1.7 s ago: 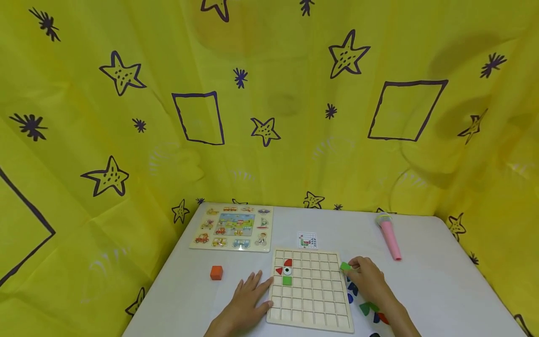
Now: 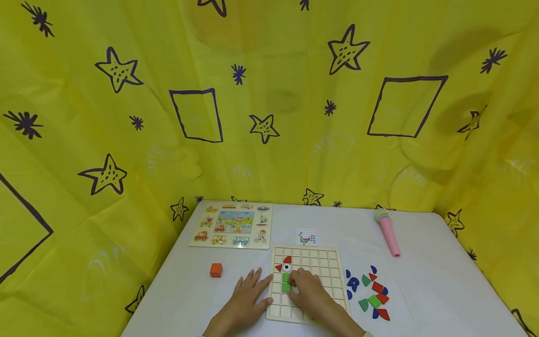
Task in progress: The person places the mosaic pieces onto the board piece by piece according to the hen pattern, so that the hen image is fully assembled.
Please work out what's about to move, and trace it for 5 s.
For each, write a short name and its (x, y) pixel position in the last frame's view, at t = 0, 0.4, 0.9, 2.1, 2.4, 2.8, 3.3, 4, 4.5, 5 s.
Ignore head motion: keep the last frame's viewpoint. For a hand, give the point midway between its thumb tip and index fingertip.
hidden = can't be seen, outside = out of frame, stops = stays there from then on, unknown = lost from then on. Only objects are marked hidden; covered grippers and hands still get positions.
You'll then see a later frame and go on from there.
dark green quarter-circle tile: (365, 281) (365, 281) (365, 281) (366, 277) (367, 277) (364, 279) (364, 280) (363, 280) (352, 274) (310, 285)
right hand: (290, 291) (290, 291) (290, 291) (348, 270) (368, 278) (367, 282) (367, 282) (368, 283) (353, 278) (312, 289)

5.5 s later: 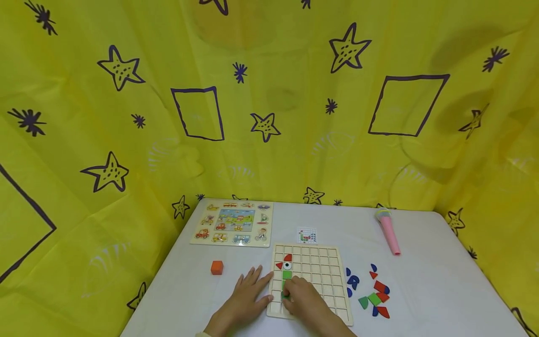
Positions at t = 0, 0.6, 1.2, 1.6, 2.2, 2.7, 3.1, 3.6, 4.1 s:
light green square tile: (375, 299) (375, 299) (375, 299) (375, 299) (375, 299) (375, 298) (374, 297) (370, 294) (364, 292)
right hand: (288, 301) (288, 302) (289, 299) (291, 301) (305, 294) (352, 296) (379, 303) (373, 299) (367, 296)

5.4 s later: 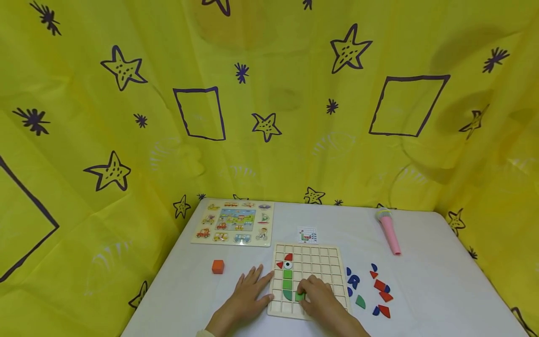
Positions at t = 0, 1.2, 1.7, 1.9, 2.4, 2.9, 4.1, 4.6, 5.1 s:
right hand: (302, 300) (318, 293) (356, 293) (361, 302) (363, 303) (364, 303) (364, 300) stops

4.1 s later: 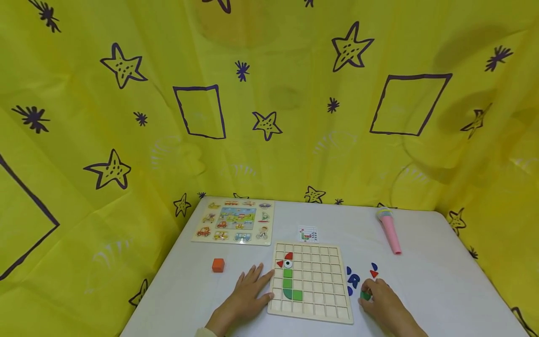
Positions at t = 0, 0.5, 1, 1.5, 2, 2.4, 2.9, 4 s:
dark green quarter-circle tile: (365, 295) (366, 295) (368, 295) (361, 295) (323, 292) (308, 295) stops
right hand: (364, 299) (367, 299) (369, 299) (362, 298) (323, 296) (310, 299) (311, 300) (337, 275)

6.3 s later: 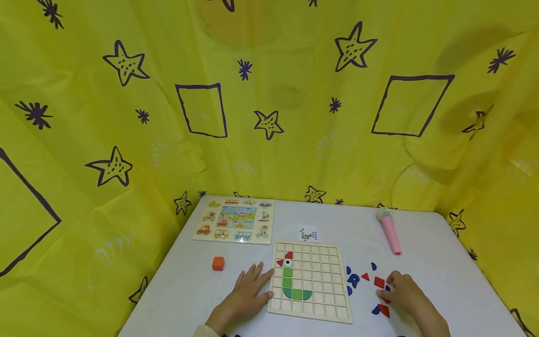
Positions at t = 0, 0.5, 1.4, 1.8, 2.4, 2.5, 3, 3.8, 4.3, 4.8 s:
red quarter-circle tile: (387, 301) (387, 301) (381, 301) (393, 299) (394, 295) (394, 294) (389, 293) (381, 294) (376, 295) (373, 294)
small blue semicircle tile: (387, 288) (378, 288) (376, 287) (376, 287) (376, 287) (376, 287) (376, 287) (373, 286) (369, 283) (369, 283)
right hand: (387, 292) (382, 292) (384, 298) (395, 303) (395, 301) (395, 300) (390, 298) (381, 298) (375, 298) (379, 293)

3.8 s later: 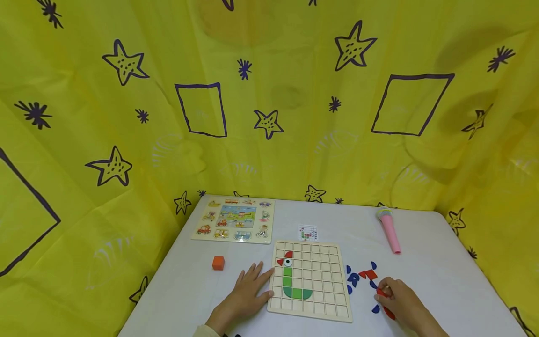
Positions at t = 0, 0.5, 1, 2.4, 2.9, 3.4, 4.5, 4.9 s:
red quarter-circle tile: (382, 293) (376, 294) (373, 293) (367, 294) (366, 291) (344, 279) (296, 280) (296, 279)
right hand: (381, 297) (375, 297) (379, 292) (369, 299) (368, 295) (346, 284) (298, 286) (298, 285)

